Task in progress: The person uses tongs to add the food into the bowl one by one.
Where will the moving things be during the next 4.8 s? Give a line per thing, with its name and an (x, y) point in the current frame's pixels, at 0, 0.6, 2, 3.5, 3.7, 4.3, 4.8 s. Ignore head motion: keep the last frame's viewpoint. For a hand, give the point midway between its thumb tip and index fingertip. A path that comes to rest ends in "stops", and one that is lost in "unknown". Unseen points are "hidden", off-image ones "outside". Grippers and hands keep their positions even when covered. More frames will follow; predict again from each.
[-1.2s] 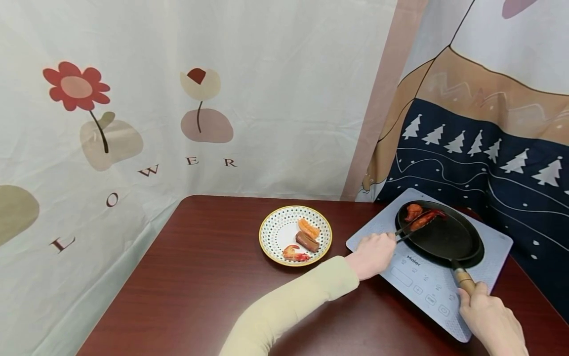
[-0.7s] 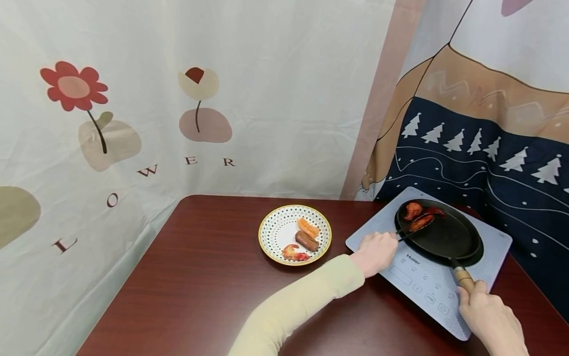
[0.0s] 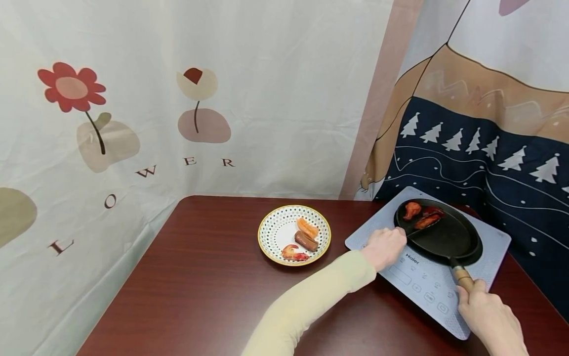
metal tongs with red handle: (409, 234) (418, 231) (403, 247) (418, 252) (412, 253) (390, 252) (359, 244)
browned chicken wing: (428, 222) (436, 221) (438, 226) (454, 222) stops
left hand: (392, 241) (401, 240) (390, 259) (409, 265) (403, 266) (382, 262) (348, 251)

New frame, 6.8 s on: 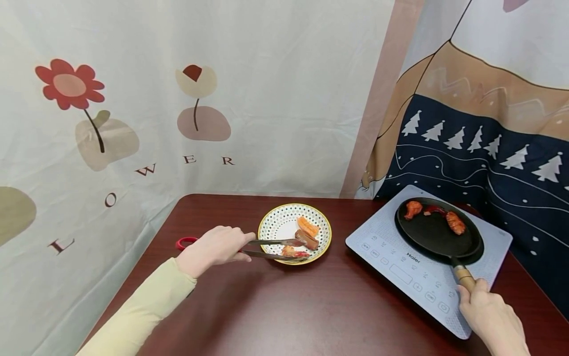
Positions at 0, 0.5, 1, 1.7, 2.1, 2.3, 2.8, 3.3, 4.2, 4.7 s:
metal tongs with red handle: (252, 247) (250, 246) (249, 248) (251, 241) (256, 240) (261, 238) (284, 230) (320, 222) (381, 225) (401, 227)
shrimp with red tail: (293, 252) (293, 248) (291, 246) (298, 242) (305, 240) (310, 237) (333, 229) (368, 220) (428, 225) (437, 227)
left hand: (240, 255) (240, 255) (238, 256) (241, 250) (247, 248) (251, 247) (273, 238) (308, 228) (368, 230) (386, 232)

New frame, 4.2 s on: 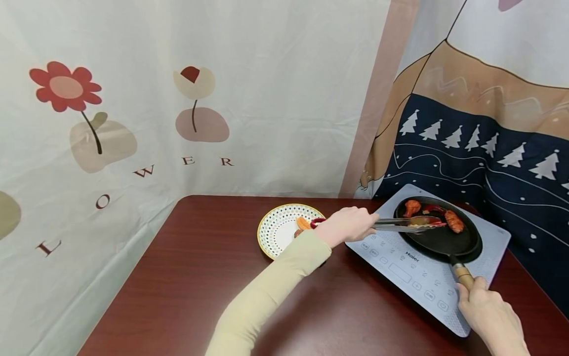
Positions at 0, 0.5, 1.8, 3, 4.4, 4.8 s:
metal tongs with red handle: (380, 224) (400, 226) (405, 225) (393, 227) (379, 230) (362, 232)
left hand: (367, 230) (385, 231) (391, 230) (378, 233) (367, 236) (351, 238)

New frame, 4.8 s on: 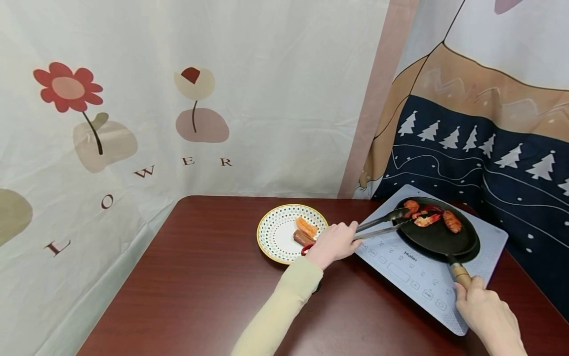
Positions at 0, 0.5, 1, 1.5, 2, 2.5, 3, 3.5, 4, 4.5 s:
metal tongs with red handle: (361, 231) (327, 234) (299, 239) (284, 237) (265, 235) (259, 231) (257, 231) (253, 230) (254, 230) (248, 233)
left hand: (350, 238) (320, 241) (294, 245) (276, 244) (255, 241) (251, 236) (248, 235) (244, 236) (244, 233) (240, 240)

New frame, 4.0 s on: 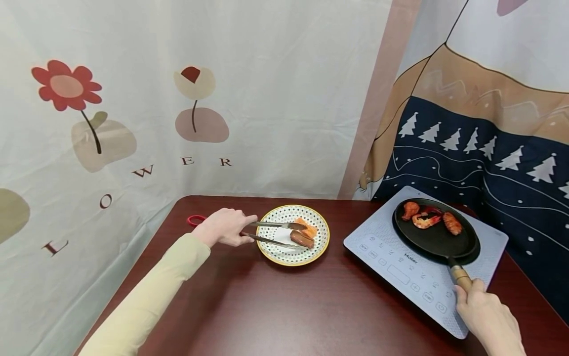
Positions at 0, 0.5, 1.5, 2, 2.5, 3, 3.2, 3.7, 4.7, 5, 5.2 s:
metal tongs with red handle: (253, 230) (247, 234) (245, 235) (249, 241) (249, 243) (246, 241) (248, 239) (259, 234) (307, 222) (328, 219) (340, 218)
brown strip of meat: (302, 239) (300, 238) (299, 238) (301, 241) (301, 241) (301, 237) (303, 234) (314, 229) (365, 219) (386, 220) (397, 221)
left hand: (243, 234) (239, 240) (235, 243) (239, 249) (239, 252) (237, 250) (238, 248) (250, 242) (302, 229) (321, 226) (333, 225)

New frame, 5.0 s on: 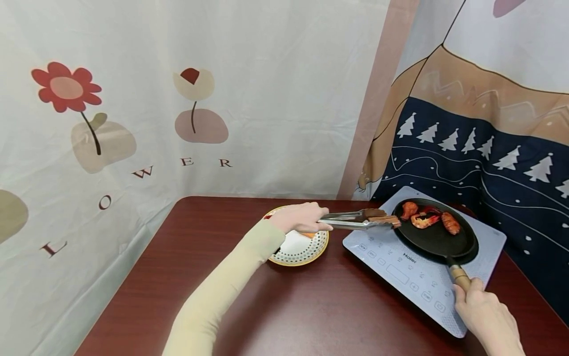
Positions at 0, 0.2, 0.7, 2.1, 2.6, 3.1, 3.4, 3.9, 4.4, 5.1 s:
metal tongs with red handle: (327, 220) (339, 219) (363, 219) (368, 218) (362, 218) (349, 215) (333, 217) (298, 225) (274, 231) (263, 218)
brown strip of meat: (385, 220) (396, 221) (416, 225) (418, 231) stops
left hand: (320, 227) (332, 225) (356, 223) (357, 223) (352, 223) (341, 220) (324, 223) (291, 233) (267, 235) (252, 223)

